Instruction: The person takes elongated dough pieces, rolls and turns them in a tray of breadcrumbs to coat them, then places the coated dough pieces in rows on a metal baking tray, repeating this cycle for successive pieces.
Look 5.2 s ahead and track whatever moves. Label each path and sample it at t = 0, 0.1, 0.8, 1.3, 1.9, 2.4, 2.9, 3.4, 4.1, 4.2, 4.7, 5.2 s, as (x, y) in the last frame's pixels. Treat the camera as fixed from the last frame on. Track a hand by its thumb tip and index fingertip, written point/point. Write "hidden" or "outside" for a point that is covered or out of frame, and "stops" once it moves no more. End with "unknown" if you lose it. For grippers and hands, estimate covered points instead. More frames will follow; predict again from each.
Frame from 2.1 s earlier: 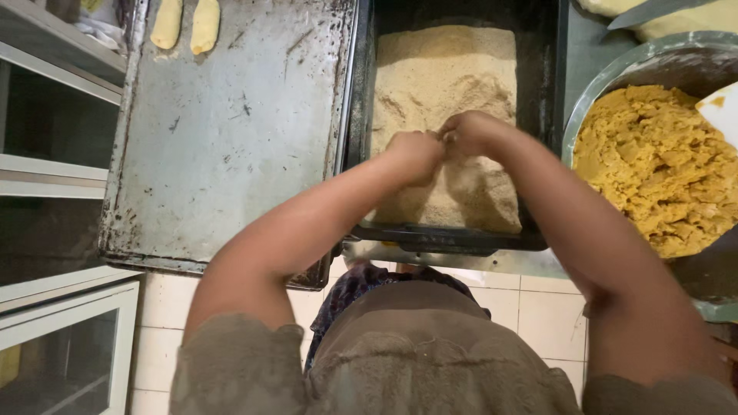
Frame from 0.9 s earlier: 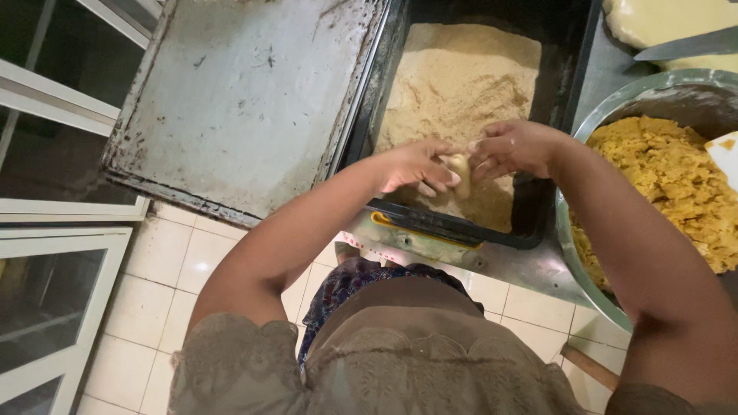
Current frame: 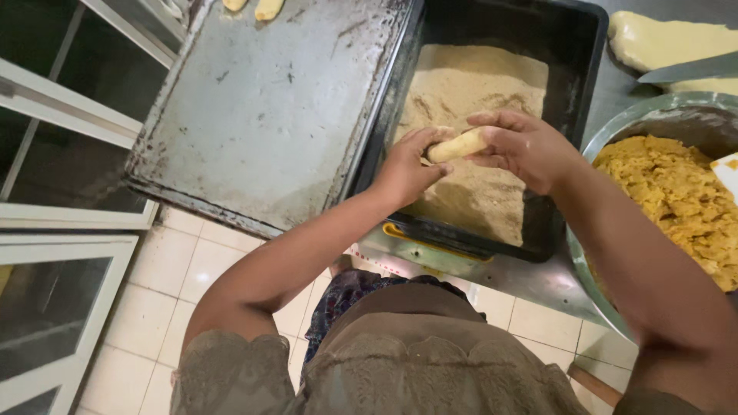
elongated dough piece: (459, 145) (451, 138) (344, 82) outside outside outside outside outside stops
left hand: (448, 171)/(450, 140) (435, 161)/(437, 129) (266, 73)/(261, 24) outside outside outside (224, 2)/outside (317, 125)/(318, 82) (403, 146)/(401, 122) (403, 146)/(398, 123) (390, 150)/(385, 129) (391, 158)/(385, 139)
right hand: (486, 130)/(471, 123) (472, 127)/(459, 114) (295, 55)/(300, 32) outside outside outside outside (449, 81)/(467, 66) (441, 162)/(447, 159) (440, 161)/(445, 158) (427, 162)/(430, 155) (427, 169)/(429, 164)

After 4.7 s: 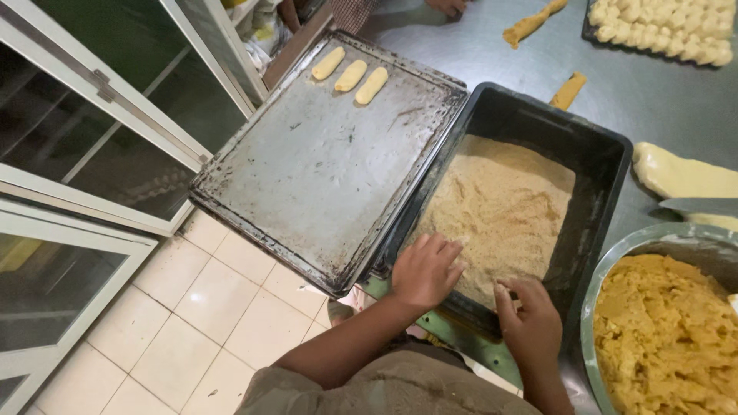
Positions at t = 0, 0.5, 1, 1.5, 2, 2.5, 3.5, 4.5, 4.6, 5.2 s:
elongated dough piece: hidden hidden hidden hidden hidden hidden hidden hidden (536, 262) (491, 247)
left hand: (462, 268)/(461, 246) (461, 275)/(459, 255) (466, 277)/(462, 257) (469, 279)/(465, 257) (471, 278)/(464, 256) (472, 278)/(466, 255) (472, 279)/(468, 257) (473, 280)/(474, 255) (477, 274)/(478, 251) (479, 218)/(488, 202)
right hand: (498, 288)/(501, 282) (497, 296)/(499, 290) (501, 300)/(505, 293) (505, 301)/(508, 295) (505, 302)/(508, 296) (506, 302)/(508, 296) (506, 302)/(509, 297) (541, 312)/(535, 297) (569, 279)/(560, 267) (499, 221)/(502, 198)

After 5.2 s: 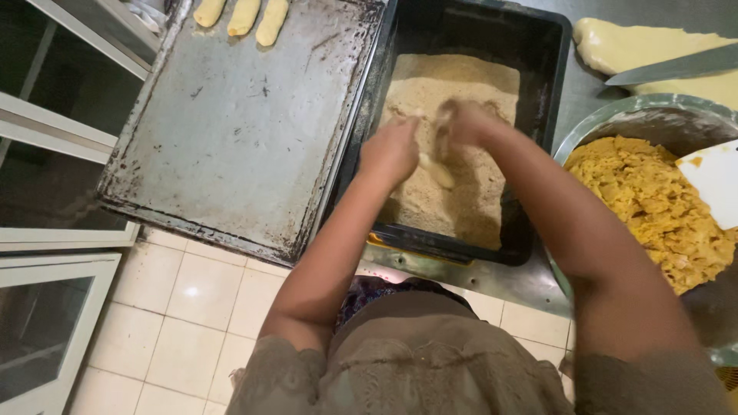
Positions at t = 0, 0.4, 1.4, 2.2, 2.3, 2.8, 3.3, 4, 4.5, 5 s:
elongated dough piece: (436, 171) (444, 142) (436, 173) (435, 156) (436, 149) (247, 12) (250, 18) (252, 14) stops
left hand: (413, 144)/(420, 124) (431, 141)/(441, 134) (422, 185)/(434, 164) (428, 179)/(425, 153) (399, 162)/(396, 128) (269, 104)/(266, 83) (270, 85)/(263, 53) (248, 44)/(256, 16) (274, 49)/(262, 16) (267, 48)/(257, 13)
right hand: (437, 141)/(437, 114) (442, 152)/(442, 142) (434, 193)/(437, 168) (446, 153)/(439, 142) (438, 141)/(433, 129) outside outside (273, 12)/outside (291, 36)/outside (284, 15)/outside

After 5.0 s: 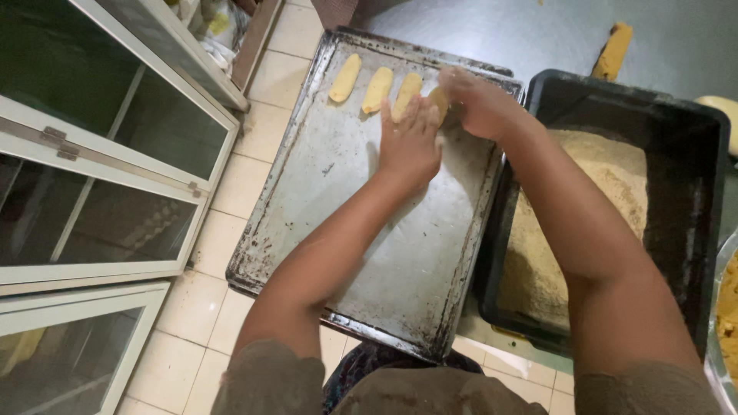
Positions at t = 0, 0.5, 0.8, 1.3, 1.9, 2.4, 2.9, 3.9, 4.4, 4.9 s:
elongated dough piece: (438, 105) (434, 113) (438, 114) (447, 113) (457, 105) (442, 107) (444, 109) (449, 113) stops
left hand: (441, 138)/(432, 102) (441, 149)/(434, 121) (439, 155)/(438, 125) (431, 132)/(418, 118) (439, 129)/(443, 102) (452, 132)/(449, 105) (466, 142)/(451, 105) (528, 326)/(520, 274) (639, 337)/(635, 321) (632, 331)/(633, 319)
right hand: (462, 105)/(434, 69) (447, 114)/(421, 84) (447, 114)/(423, 100) (453, 121)/(430, 94) (472, 84)/(447, 65) (467, 106)/(438, 95) (463, 118)/(446, 85) (672, 319)/(683, 286) (676, 344)/(680, 339) (673, 261)/(676, 251)

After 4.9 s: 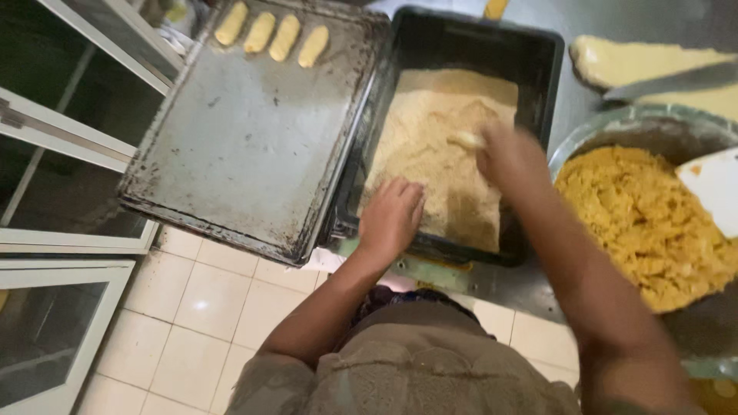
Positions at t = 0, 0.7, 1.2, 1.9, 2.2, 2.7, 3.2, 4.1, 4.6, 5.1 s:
elongated dough piece: (466, 141) (417, 123) (437, 162) (442, 160) (431, 156) (443, 131) (448, 148) (336, 50) stops
left hand: (423, 203)/(423, 192) (412, 159)/(416, 141) (417, 159)/(422, 155) (420, 173)/(425, 157) (433, 162)/(429, 155) (436, 116)/(440, 131) (444, 167)/(444, 136) (311, 82)/(318, 61) (322, 78)/(322, 53) (332, 82)/(329, 63)
right hand: (480, 153)/(486, 147) (401, 126)/(416, 125) (442, 206)/(446, 189) (440, 155)/(436, 156) (432, 154)/(429, 142) (453, 119)/(447, 117) (458, 155)/(447, 140) (314, 39)/(312, 32) (342, 43)/(319, 33) (340, 37)/(307, 3)

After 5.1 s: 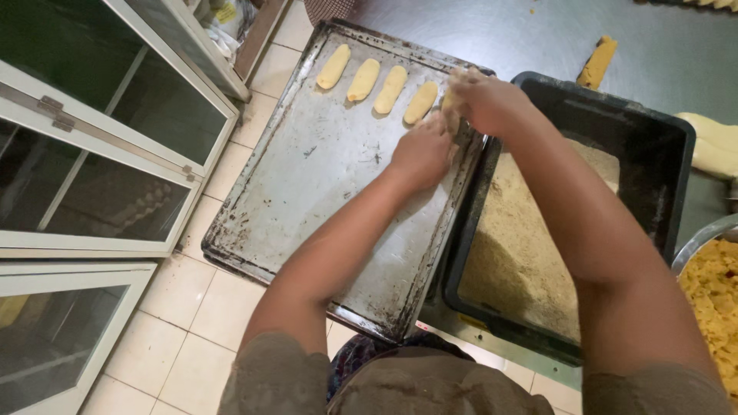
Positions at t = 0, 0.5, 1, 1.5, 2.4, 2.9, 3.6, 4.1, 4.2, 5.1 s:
left hand: (452, 151)/(447, 128) (447, 155)/(448, 125) (447, 164)/(442, 137) (492, 219)/(488, 207) (546, 287)/(544, 268) (540, 286)/(534, 263) (543, 283)/(535, 261) (547, 285)/(537, 263) (543, 286)/(536, 263) (545, 299)/(538, 282)
right hand: (474, 108)/(441, 67) (453, 112)/(441, 82) (455, 109)/(450, 103) (518, 161)/(516, 134) (587, 323)/(589, 299) (581, 325)/(583, 301) stops

